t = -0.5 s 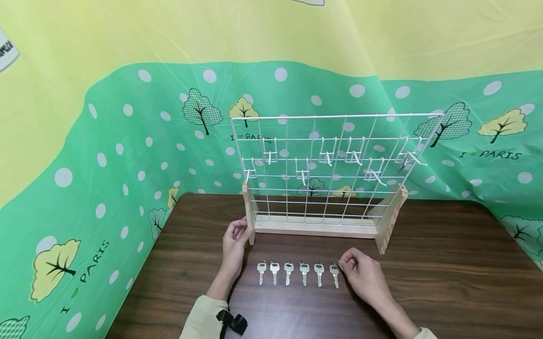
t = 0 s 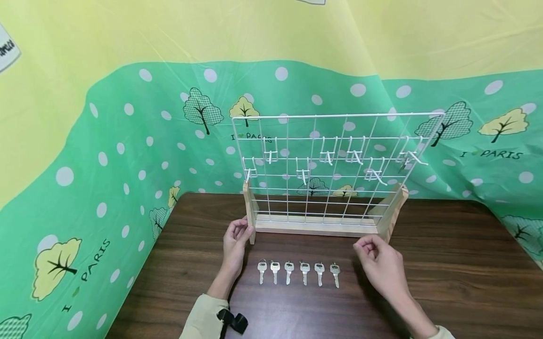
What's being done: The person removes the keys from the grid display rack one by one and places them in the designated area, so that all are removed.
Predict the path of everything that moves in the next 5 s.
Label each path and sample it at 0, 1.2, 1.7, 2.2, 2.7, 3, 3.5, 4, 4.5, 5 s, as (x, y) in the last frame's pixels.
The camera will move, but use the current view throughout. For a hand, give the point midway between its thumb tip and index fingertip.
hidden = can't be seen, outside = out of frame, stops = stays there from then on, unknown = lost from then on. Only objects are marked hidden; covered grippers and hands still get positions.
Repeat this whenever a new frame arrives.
silver key with small ring: (402, 167) (402, 167) (402, 167) (402, 167) (404, 167) (407, 172) (407, 175) (415, 177) (417, 184) (400, 207)
right hand: (366, 248) (416, 175) (416, 163) (416, 161) (421, 163) (425, 163) (422, 164) (436, 167) (438, 177) (419, 202)

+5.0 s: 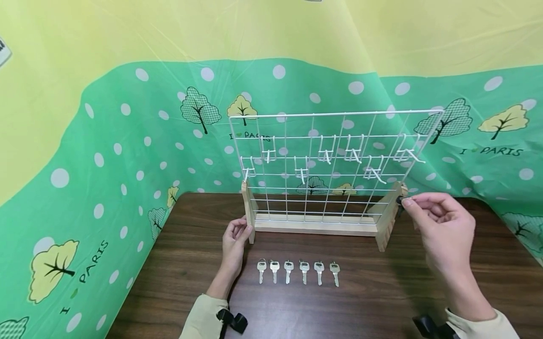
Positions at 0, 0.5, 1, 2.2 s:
silver key with small ring: (400, 205) (378, 229) (367, 247) (350, 271)
right hand: (419, 201) (395, 226) (380, 243) (364, 266)

